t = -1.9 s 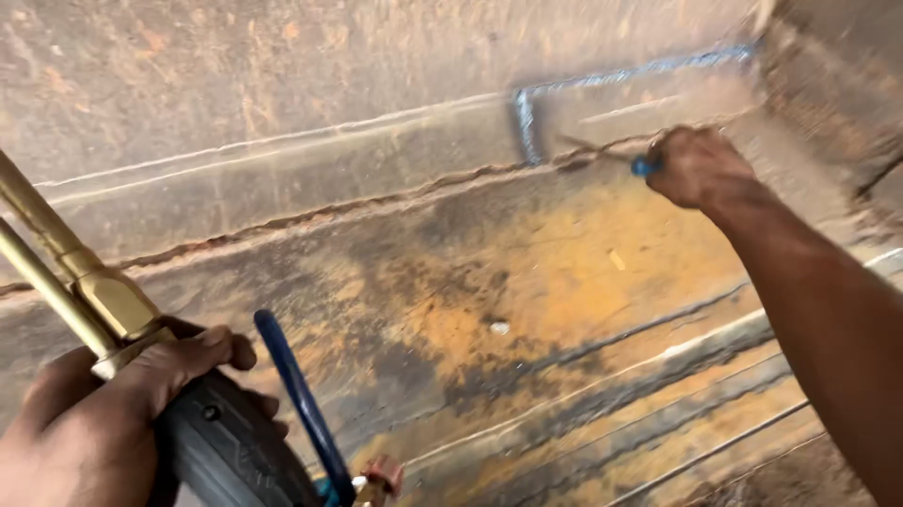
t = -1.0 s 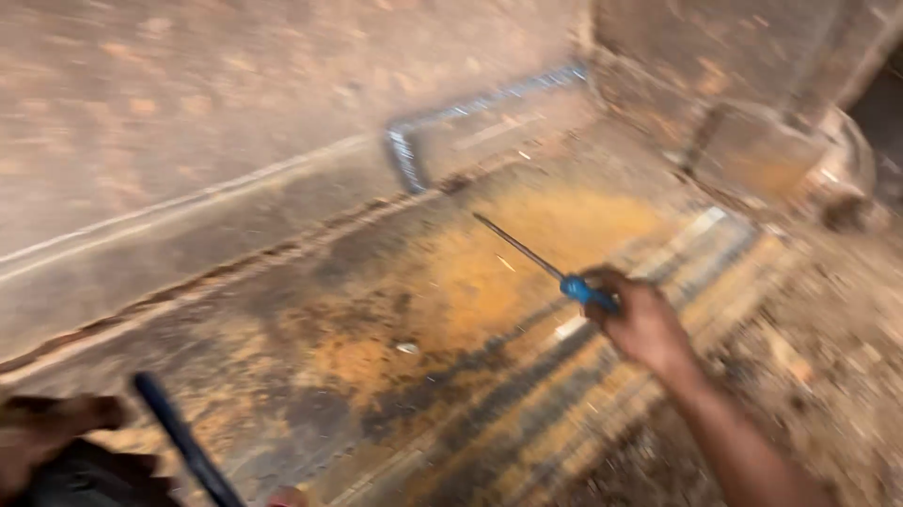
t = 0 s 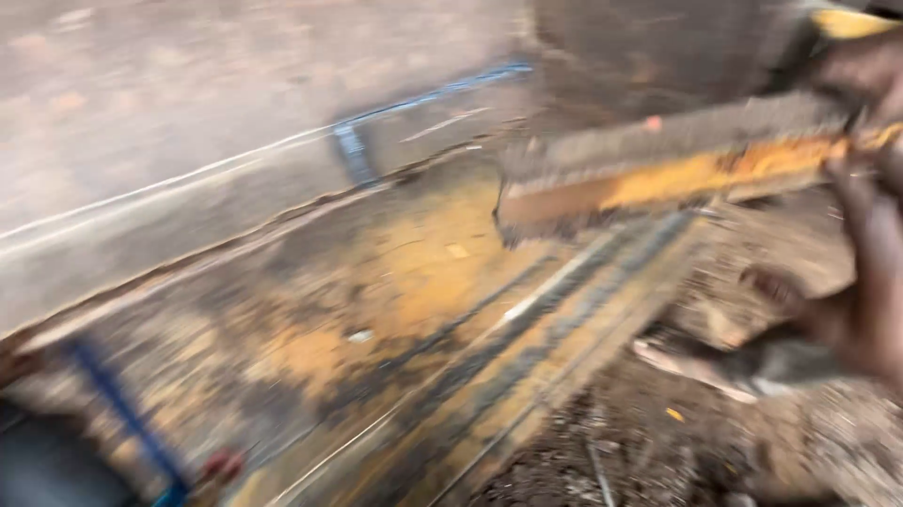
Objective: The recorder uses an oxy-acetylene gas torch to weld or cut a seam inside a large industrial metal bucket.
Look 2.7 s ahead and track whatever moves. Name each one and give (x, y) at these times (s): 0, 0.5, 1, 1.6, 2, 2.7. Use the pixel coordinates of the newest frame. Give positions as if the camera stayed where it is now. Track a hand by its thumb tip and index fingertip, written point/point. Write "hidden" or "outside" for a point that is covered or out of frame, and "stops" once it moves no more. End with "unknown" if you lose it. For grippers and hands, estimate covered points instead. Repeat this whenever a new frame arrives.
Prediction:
long rusty steel bar with yellow paint: (691, 162) (331, 327) (310, 354) (327, 377) (284, 298) (237, 333)
right hand: (754, 280)/(805, 187) (428, 287)/(391, 234) (373, 342)/(337, 299) (315, 381)/(290, 347) (294, 302)/(258, 272) (230, 331)/(186, 308)

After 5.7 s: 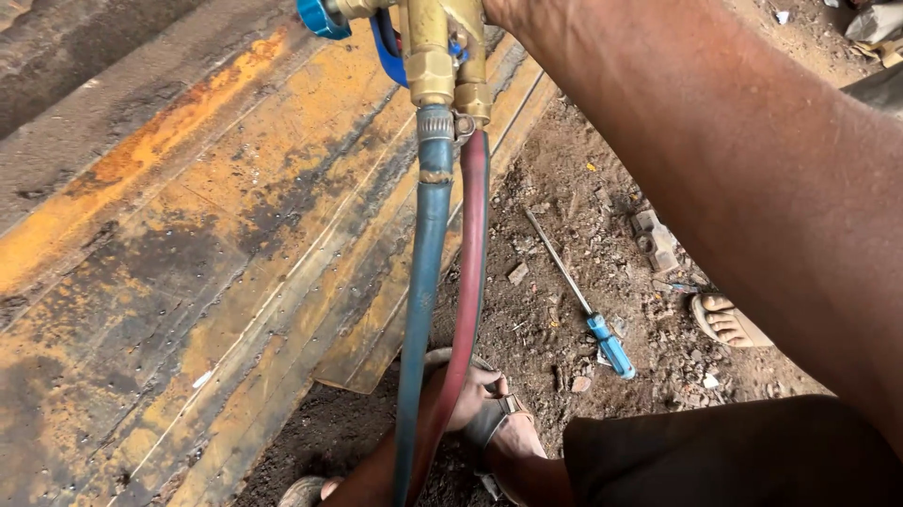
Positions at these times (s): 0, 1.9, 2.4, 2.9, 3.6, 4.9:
brass gas cutting torch with hoses: (430, 35) outside (172, 95) (158, 79) (124, 72) (112, 66)
right hand: outside outside (131, 60)/(136, 70) (121, 45)/(128, 49) (114, 49)/(119, 57) (112, 42)/(121, 51)

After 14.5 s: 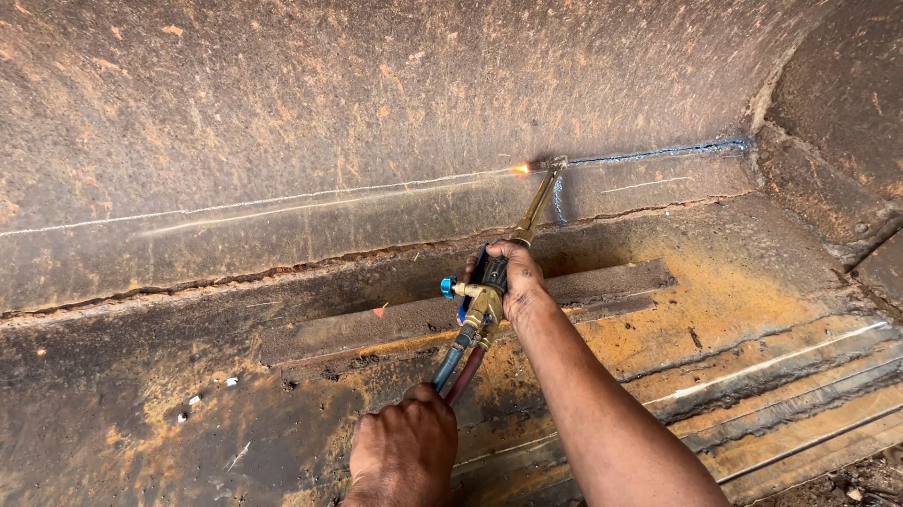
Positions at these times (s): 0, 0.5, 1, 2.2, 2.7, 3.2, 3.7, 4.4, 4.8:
left hand: (426, 444)/(406, 404) (425, 452)/(404, 406) (424, 446)/(405, 402) (422, 439)/(404, 406) (419, 437)/(403, 413) (419, 437)/(402, 420) stops

